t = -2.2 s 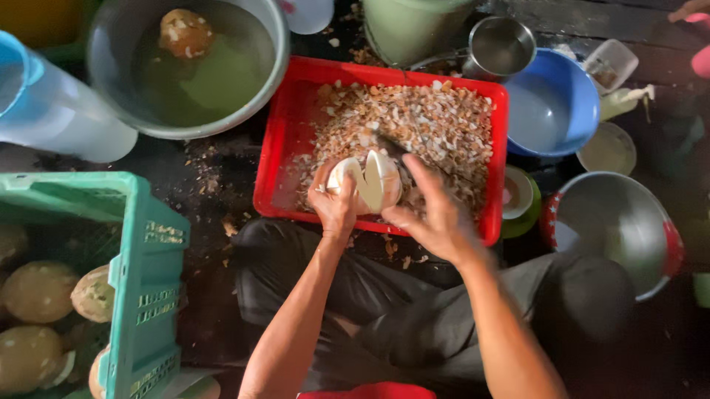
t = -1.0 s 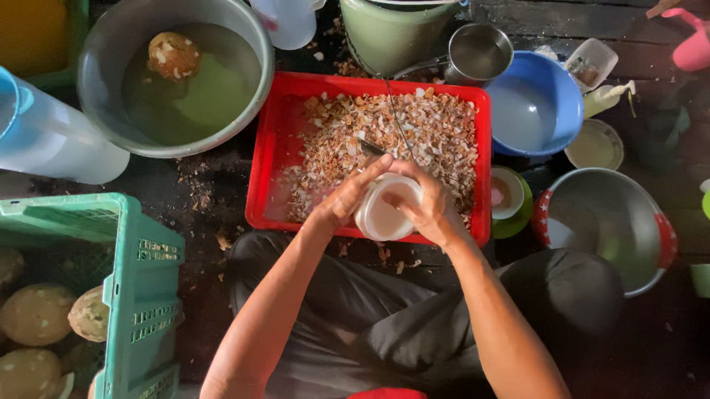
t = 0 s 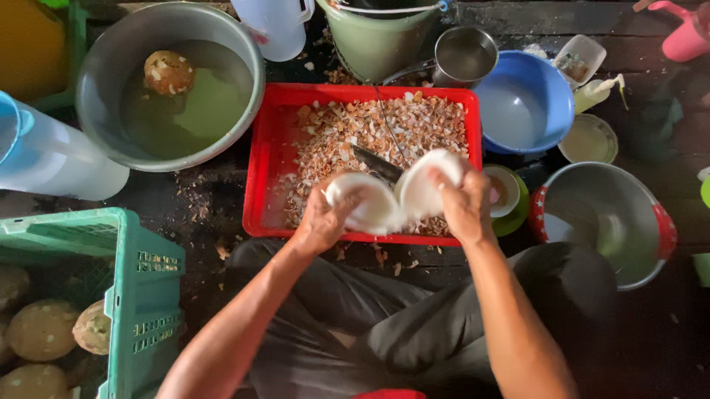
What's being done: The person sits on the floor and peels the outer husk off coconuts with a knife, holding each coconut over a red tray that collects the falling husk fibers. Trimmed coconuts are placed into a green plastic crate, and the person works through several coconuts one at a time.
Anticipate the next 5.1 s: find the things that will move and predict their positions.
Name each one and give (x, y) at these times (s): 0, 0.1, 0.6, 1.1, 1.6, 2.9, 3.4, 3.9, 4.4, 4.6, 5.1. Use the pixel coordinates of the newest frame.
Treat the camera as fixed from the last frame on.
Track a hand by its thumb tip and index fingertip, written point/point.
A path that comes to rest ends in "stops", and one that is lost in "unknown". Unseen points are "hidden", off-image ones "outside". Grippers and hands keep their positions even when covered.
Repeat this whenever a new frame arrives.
white peeled coconut half: (364, 204) (350, 185) (397, 182) (530, 115) (550, 157) (469, 81) stops
white peeled coconut half: (430, 184) (449, 163) (417, 194) (543, 119) (563, 163) (487, 87) stops
brown coconut: (167, 73) (167, 73) (167, 73) (167, 73) (171, 92) (364, 183) (369, 196) (372, 184) (376, 162) (370, 141) (343, 93)
dark-bladed knife: (389, 172) (389, 172) (389, 172) (389, 172) (389, 172) (389, 172) (389, 172) (404, 168) (418, 130) (406, 131) (362, 96)
left hand: (362, 197)/(367, 187) (338, 173)/(339, 162) (413, 174)/(392, 153) (244, 109)/(224, 97) (204, 110)/(176, 73) (374, 196)/(356, 153) (378, 222)/(347, 164) (387, 214)/(342, 146) (388, 200)/(344, 136) (385, 174)/(353, 127) (361, 141)/(337, 94)
right hand: (433, 171)/(428, 161) (461, 149)/(462, 141) (427, 181)/(413, 166) (542, 104)/(528, 97) (554, 149)/(535, 146) (458, 166)/(442, 163) (421, 194)/(420, 181) (428, 194)/(428, 165) (436, 165)/(434, 157) (426, 168)/(429, 155) (390, 140)/(397, 127)

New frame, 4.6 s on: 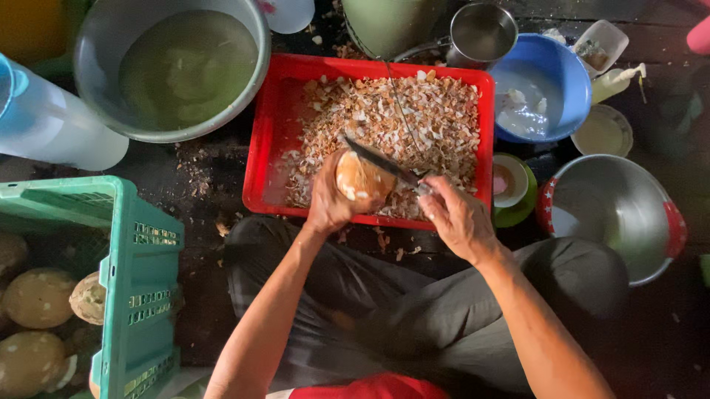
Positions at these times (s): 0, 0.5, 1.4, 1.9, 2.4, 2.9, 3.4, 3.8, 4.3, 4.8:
brown coconut: (365, 177) (343, 132) (311, 139) (272, 145) (304, 155) (299, 160) (299, 157) (296, 160) (296, 160) (302, 158)
dark-bladed knife: (402, 174) (367, 154) (325, 152) (328, 121) (316, 165) (343, 144) (321, 155) (344, 135) (355, 143) (322, 165)
left hand: (381, 201)/(351, 151) (358, 167)/(336, 115) (328, 168)/(308, 124) (295, 169)/(275, 131) (323, 179)/(303, 139) (321, 187)/(306, 147) (321, 183)/(306, 144) (319, 190)/(291, 139) (319, 190)/(291, 134) (328, 180)/(302, 141)
right hand: (423, 200)/(427, 185) (387, 170)/(395, 157) (345, 164)/(351, 155) (344, 136)/(354, 141) (335, 175)/(340, 165) (358, 154)/(368, 155) (342, 162)/(352, 158) (361, 150)/(370, 154) (370, 156)/(378, 159) (338, 175)/(347, 166)

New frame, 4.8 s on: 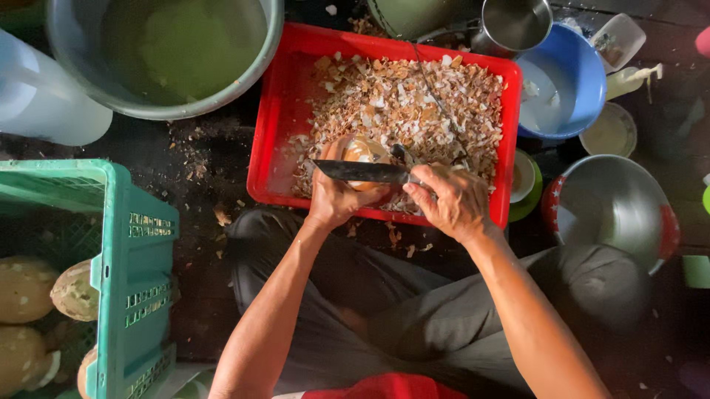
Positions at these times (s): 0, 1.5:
brown coconut: (365, 164) (386, 196)
dark-bladed knife: (388, 173) (407, 204)
left hand: (387, 191)/(354, 137) (403, 215)/(373, 178)
right hand: (406, 186)/(415, 174) (431, 217)/(436, 209)

